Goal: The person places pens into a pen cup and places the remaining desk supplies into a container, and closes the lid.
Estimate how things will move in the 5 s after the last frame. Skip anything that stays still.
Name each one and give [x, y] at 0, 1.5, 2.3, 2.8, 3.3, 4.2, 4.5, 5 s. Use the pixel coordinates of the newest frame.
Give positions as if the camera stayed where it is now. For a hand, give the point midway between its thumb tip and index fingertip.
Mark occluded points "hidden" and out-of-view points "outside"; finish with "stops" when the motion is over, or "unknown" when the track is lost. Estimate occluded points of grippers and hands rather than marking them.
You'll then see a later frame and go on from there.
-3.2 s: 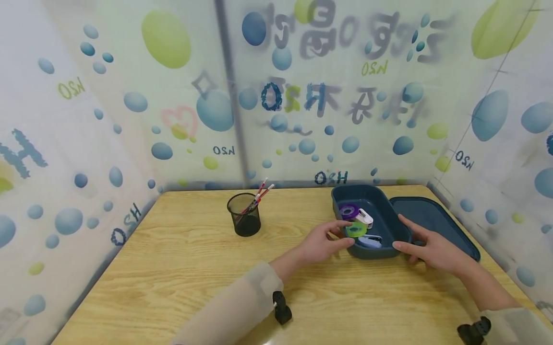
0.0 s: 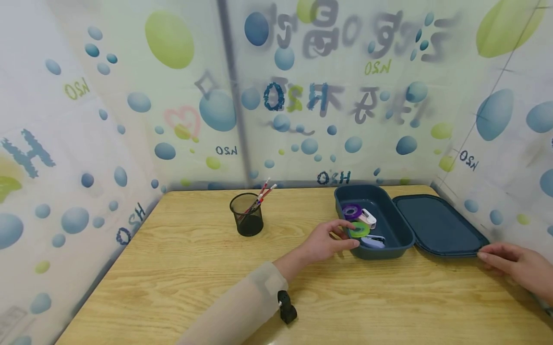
dark blue container lid: [440, 225] [442, 215] [422, 198] [405, 196] [380, 195] [373, 211] stops
left hand: [352, 237] [352, 237] [352, 237] [352, 236] [351, 237] [342, 215] [347, 221] [347, 222]
right hand: [475, 254] [490, 228] [453, 208] [422, 207] [385, 223] [361, 247] [361, 250] [397, 224]

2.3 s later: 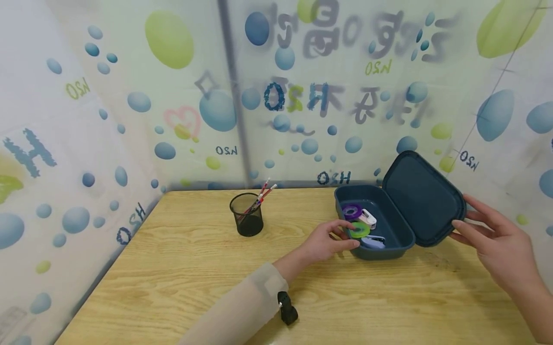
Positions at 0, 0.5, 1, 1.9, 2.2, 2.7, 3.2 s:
dark blue container lid: [423, 198] [405, 196] [380, 196] [374, 212] stops
left hand: [352, 237] [352, 237] [351, 237] [342, 216] [348, 221] stops
right hand: [454, 208] [422, 208] [385, 223] [361, 247] [361, 251] [397, 225] [403, 227]

